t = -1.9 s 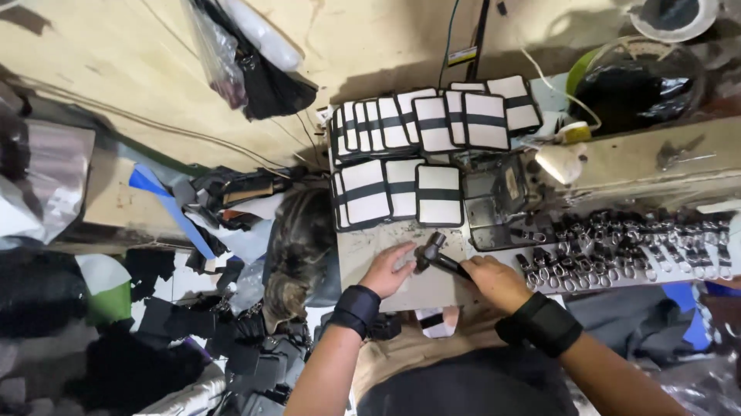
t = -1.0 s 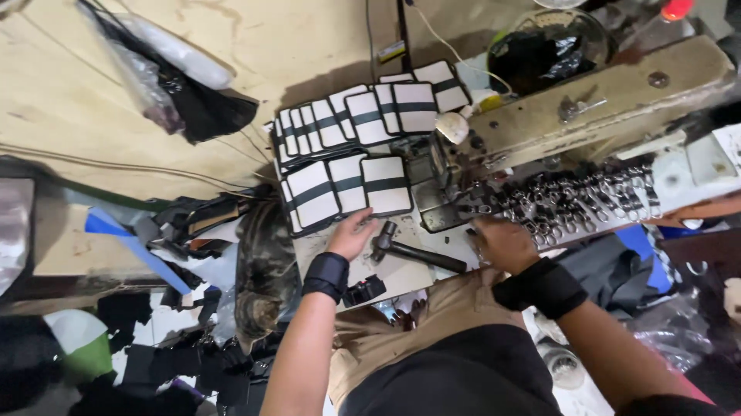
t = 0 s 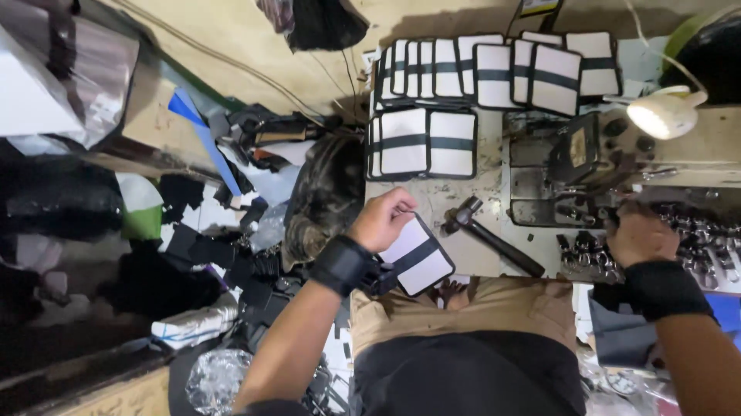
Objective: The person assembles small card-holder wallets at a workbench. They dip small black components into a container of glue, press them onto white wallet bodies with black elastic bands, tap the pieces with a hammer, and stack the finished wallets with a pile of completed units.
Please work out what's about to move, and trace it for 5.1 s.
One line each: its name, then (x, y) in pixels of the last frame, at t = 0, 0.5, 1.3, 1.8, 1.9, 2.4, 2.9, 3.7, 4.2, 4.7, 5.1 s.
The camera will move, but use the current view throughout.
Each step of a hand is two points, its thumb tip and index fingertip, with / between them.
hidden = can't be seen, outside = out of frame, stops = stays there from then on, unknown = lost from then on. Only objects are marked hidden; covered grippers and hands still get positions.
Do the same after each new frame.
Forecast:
metal clasp with black tab: hidden hidden (462, 246) (450, 242) (450, 241) (445, 244) stops
left hand: (412, 214)/(413, 208) (423, 224)/(426, 210) (420, 253)/(428, 233) (427, 248)/(431, 232) (430, 245)/(433, 235) (423, 243)/(421, 244) (418, 253)/(426, 239) (424, 248)/(426, 245) (423, 254)/(421, 252) (420, 255)/(433, 243) (421, 257)/(430, 245)
right hand: (606, 217)/(621, 217) (593, 232)/(602, 224) (461, 249)/(460, 237) (449, 246)/(449, 233) (449, 246)/(448, 236) (445, 248)/(444, 238) (447, 241)/(446, 232) (445, 244)/(445, 236) stops

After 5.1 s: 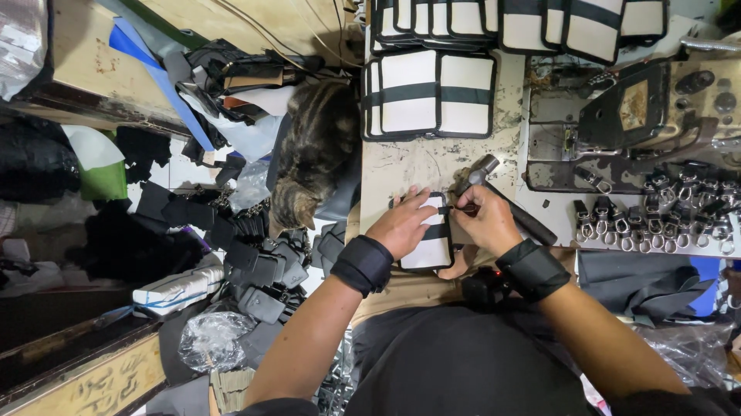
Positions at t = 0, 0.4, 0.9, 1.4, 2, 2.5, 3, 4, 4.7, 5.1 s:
hammer with black handle: (502, 199) (502, 199) (502, 199) (502, 199) (502, 199) (502, 199) (502, 199) (495, 197) (481, 215) (451, 226)
white and black wallet with elastic band: (424, 231) (424, 231) (423, 231) (424, 231) (426, 229) (426, 228) (417, 193) (404, 192) stops
metal clasp with black tab: (453, 208) (453, 207) (453, 206) (454, 205) (458, 205) (457, 205) (459, 194) (450, 213) stops
left hand: (427, 226)/(437, 213) (429, 223)/(441, 211) (425, 224)/(442, 212) (423, 225)/(445, 211) (425, 220)/(440, 206) (426, 213)/(422, 189) (435, 216)/(429, 227) (423, 239)/(435, 213) (411, 226)/(424, 208) (410, 227)/(422, 208)
right hand: (451, 213)/(460, 205) (451, 211)/(459, 202) (451, 211)/(459, 201) (452, 211)/(460, 201) (460, 212)/(463, 200) (467, 213)/(463, 198) (481, 216)/(477, 190) (487, 214)/(489, 195) (477, 224)/(483, 210) (455, 233)/(463, 223)

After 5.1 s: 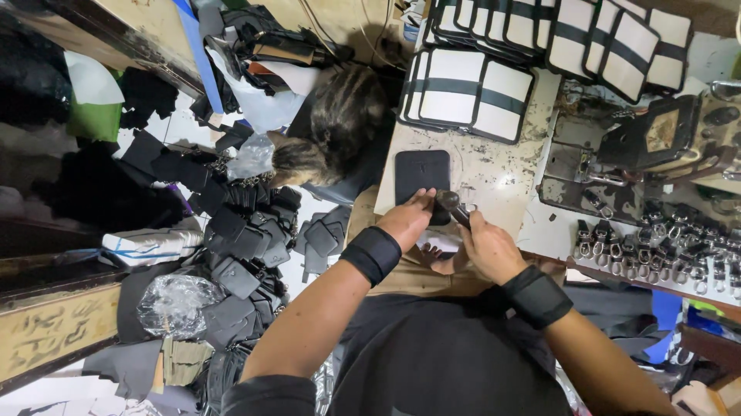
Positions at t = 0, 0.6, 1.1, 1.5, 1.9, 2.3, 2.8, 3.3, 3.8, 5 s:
hammer with black handle: (464, 220) (465, 223) (464, 225) (473, 211) (515, 200) (513, 204) (523, 207) (510, 210) stops
white and black wallet with elastic band: (423, 186) (424, 186) (420, 185) (418, 188) (385, 204) (264, 260) (258, 251) hidden hidden hidden
white and black wallet with elastic band: (452, 87) (452, 87) (452, 87) (452, 87) (452, 87) (452, 87) (452, 87) (452, 87) (440, 95) (413, 203)
metal clasp with black tab: (466, 206) (466, 206) (466, 206) (456, 210) (429, 218) hidden hidden hidden hidden hidden
left hand: (417, 220)/(432, 204) (418, 217)/(431, 202) (418, 216)/(432, 203) (416, 219)/(429, 203) (368, 240)/(387, 218) (263, 299)/(267, 272) (286, 275)/(284, 263) (405, 160)/(403, 160) (432, 141)/(433, 98) (391, 215)/(386, 210)
right hand: (462, 231)/(470, 224) (464, 238)/(477, 233) (462, 240)/(475, 234) (469, 224)/(480, 219) (513, 218)/(522, 205) (514, 221)/(522, 203) (520, 220)/(532, 199) (563, 225)/(563, 211) (606, 247)/(615, 242) (632, 221)/(646, 218)

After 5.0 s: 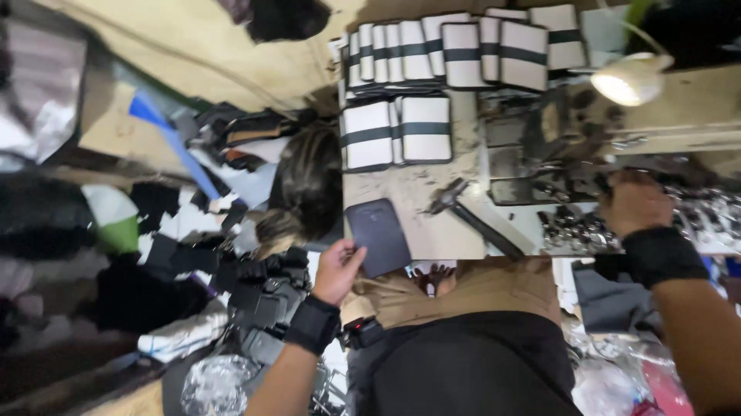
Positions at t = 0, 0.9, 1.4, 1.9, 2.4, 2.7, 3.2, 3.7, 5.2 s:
white and black wallet with elastic band: (377, 236) (391, 238) (391, 254) (391, 253) (391, 252) (392, 252) (390, 250) (391, 250) (381, 213)
metal clasp with black tab: hidden (471, 217) (426, 229) stops
left hand: (364, 250)/(359, 248) (376, 235)/(382, 225) (395, 247)/(396, 234) (395, 247)/(397, 234) (394, 247)/(398, 235) (392, 247)/(400, 235) (387, 249)/(407, 232) (387, 251)/(409, 234) (396, 249)/(397, 237)
right hand: (600, 195)/(615, 188) (471, 225)/(471, 211) (424, 232)/(422, 223) (417, 233)/(416, 222) (415, 229)/(417, 221) (416, 232)/(419, 222) (417, 230)/(418, 220) (417, 229)/(418, 221) (442, 234)/(437, 222)

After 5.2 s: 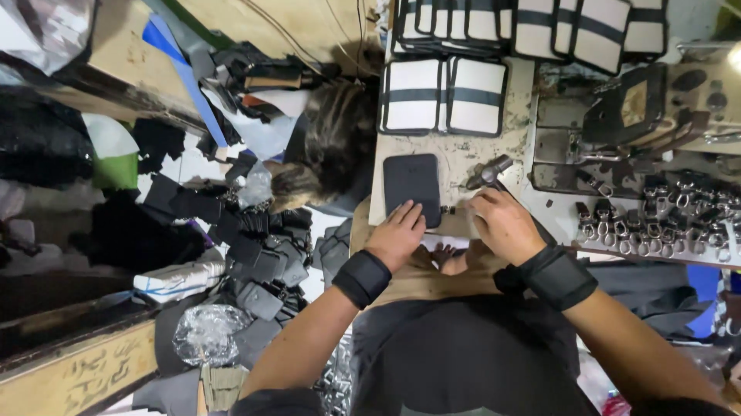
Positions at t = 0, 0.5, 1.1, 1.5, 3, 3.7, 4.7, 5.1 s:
hammer with black handle: (507, 198) (507, 198) (507, 198) (507, 203) (460, 228) (486, 201) (508, 206) (512, 204)
white and black wallet with elastic band: (412, 190) (413, 192) (415, 193) (416, 193) (420, 194) (418, 195) (292, 259) hidden
left hand: (420, 229)/(424, 217) (420, 233)/(435, 217) (421, 244)/(439, 216) (429, 242)/(441, 214) (418, 226)/(426, 208) (414, 227)/(425, 205) (282, 313)/(296, 278) (326, 273)/(321, 268)
right hand: (473, 221)/(470, 208) (458, 222)/(453, 207) (461, 220)/(458, 212) (509, 216)/(519, 190) (468, 244)/(477, 231) (489, 218)/(500, 211) (507, 218)/(513, 192) (502, 219)/(507, 193)

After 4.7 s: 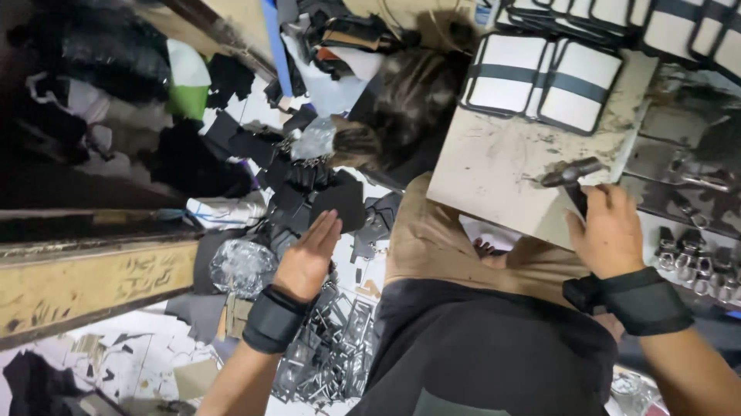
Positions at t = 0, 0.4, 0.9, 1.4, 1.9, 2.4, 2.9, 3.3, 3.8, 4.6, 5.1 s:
white and black wallet with elastic band: (506, 74) (506, 74) (506, 74) (469, 82) (472, 185) (473, 191) (475, 182) (476, 182) (468, 202) (470, 215) (470, 216)
metal clasp with black tab: hidden hidden hidden hidden hidden hidden (738, 230) (659, 225) (572, 205) (508, 194) (506, 194)
left hand: (318, 252)/(339, 222) (365, 227)/(362, 222) (508, 134)/(523, 99) (464, 125)/(482, 88) (473, 229)/(490, 191) (473, 233)/(486, 195) (425, 194)/(448, 165) (477, 195)/(446, 159) (453, 193)/(473, 179) (460, 203)/(475, 195) (453, 205)/(475, 197)
right hand: (570, 214)/(587, 188) (564, 215)/(578, 188) (660, 230)/(691, 213) (728, 242)/outside (733, 249)/(734, 261) outside (720, 234)/(727, 216) (659, 232)/(658, 228) (573, 211)/(571, 198) (505, 195)/(509, 187) (506, 194)/(507, 185)

